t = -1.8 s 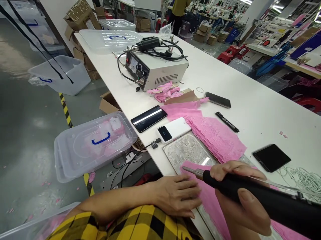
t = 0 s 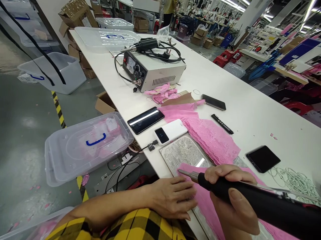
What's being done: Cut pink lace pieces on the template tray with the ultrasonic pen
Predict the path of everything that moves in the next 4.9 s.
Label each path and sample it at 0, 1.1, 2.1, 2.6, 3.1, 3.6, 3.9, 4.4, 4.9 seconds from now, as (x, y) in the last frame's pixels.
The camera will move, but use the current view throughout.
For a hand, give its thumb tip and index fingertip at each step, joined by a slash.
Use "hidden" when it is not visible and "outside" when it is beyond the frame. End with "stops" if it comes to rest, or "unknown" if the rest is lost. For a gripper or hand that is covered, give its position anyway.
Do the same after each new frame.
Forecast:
black ultrasonic pen: (261, 201) (290, 205) outside outside outside outside outside outside outside
left hand: (195, 227)/(197, 202) (192, 222)/(197, 203) (241, 239)/(249, 224) outside/(247, 230) outside/(248, 231) outside/(249, 239) outside outside outside
right hand: (231, 187)/(230, 181) (247, 178)/(248, 171) outside outside outside outside outside outside outside

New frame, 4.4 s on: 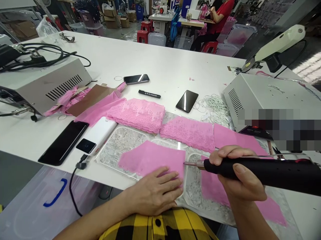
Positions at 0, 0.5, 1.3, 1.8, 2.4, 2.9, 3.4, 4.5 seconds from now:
black ultrasonic pen: (263, 173) (266, 174) (267, 182) (253, 175) (224, 157) (218, 155) (200, 148) (178, 137)
left hand: (179, 205)/(183, 191) (179, 207)/(183, 192) (180, 209)/(184, 193) (170, 188)/(175, 174) (145, 167)/(150, 157) (144, 168)/(148, 157) (137, 169)/(141, 158) (133, 172)/(138, 161)
right hand: (235, 165)/(231, 158) (237, 167)/(232, 157) (244, 178)/(233, 166) (242, 169)/(233, 158) (203, 149)/(202, 143) (200, 146)/(199, 142) (182, 141)/(181, 136) (162, 133)/(163, 130)

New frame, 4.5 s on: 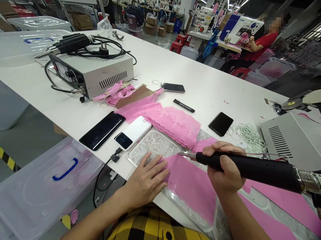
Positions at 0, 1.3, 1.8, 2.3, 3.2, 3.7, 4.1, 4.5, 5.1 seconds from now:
black ultrasonic pen: (248, 168) (226, 171) (220, 172) (210, 175) (260, 187) outside outside outside outside
left hand: (165, 181)/(171, 171) (151, 184)/(157, 173) (150, 189)/(155, 177) (147, 195)/(153, 182) (145, 193)/(154, 184) (234, 224)/(239, 221) outside outside outside
right hand: (221, 155)/(223, 152) (203, 160)/(203, 155) (199, 161)/(199, 156) (188, 165)/(189, 160) (225, 173)/(221, 159) outside outside outside outside

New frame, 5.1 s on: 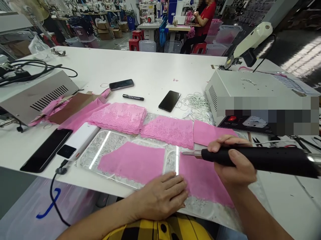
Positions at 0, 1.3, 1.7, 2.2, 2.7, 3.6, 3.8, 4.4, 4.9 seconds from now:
black ultrasonic pen: (256, 159) (256, 174) (286, 174) (293, 174) (301, 175) outside outside outside outside
left hand: (188, 204)/(189, 194) (185, 214)/(184, 202) (186, 202)/(187, 191) (184, 182)/(186, 165) (181, 178)/(185, 165) (180, 176)/(186, 165) stops
right hand: (231, 151)/(230, 145) (233, 172)/(224, 163) (267, 165)/(260, 158) (257, 161)/(256, 154) (268, 161)/(265, 155) (308, 176)/(306, 168) outside/(318, 175) outside outside

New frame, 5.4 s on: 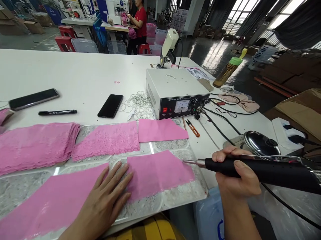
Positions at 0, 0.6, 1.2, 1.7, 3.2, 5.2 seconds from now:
black ultrasonic pen: (261, 172) (260, 172) (276, 184) (267, 180) (284, 194) hidden
pink lined lace piece: (158, 173) (158, 173) (158, 173) (158, 173) (158, 173) (159, 159)
left hand: (127, 191)/(135, 172) (127, 191)/(136, 172) (127, 191)/(135, 172) (127, 191)/(135, 174) (170, 208)/(173, 200) (193, 177)/(190, 176)
right hand: (236, 163)/(234, 155) (236, 163)/(235, 157) (249, 173)/(246, 166) (241, 170)/(240, 162) (270, 183)/(270, 174) unknown

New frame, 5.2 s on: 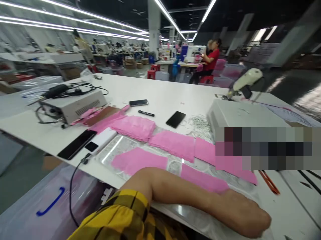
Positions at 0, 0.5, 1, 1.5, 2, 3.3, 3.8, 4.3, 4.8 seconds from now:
pink lined lace piece: (140, 161) (140, 161) (140, 161) (142, 151) (144, 142) hidden hidden hidden hidden
pink lined lace piece: (208, 181) (166, 167) (141, 162) (139, 164) (139, 135) (126, 122) stops
sheer pink lace piece: (173, 143) (173, 143) (173, 143) (173, 143) (173, 143) (173, 143) (169, 139) (150, 167) (153, 170)
left hand: (260, 230)/(253, 226) (155, 145)/(153, 147) (125, 157)/(124, 159) (117, 166)/(122, 162) (126, 124)/(126, 127) (158, 142)/(159, 139) (152, 138)/(152, 141) (128, 162)/(127, 165) (152, 141)/(151, 144)

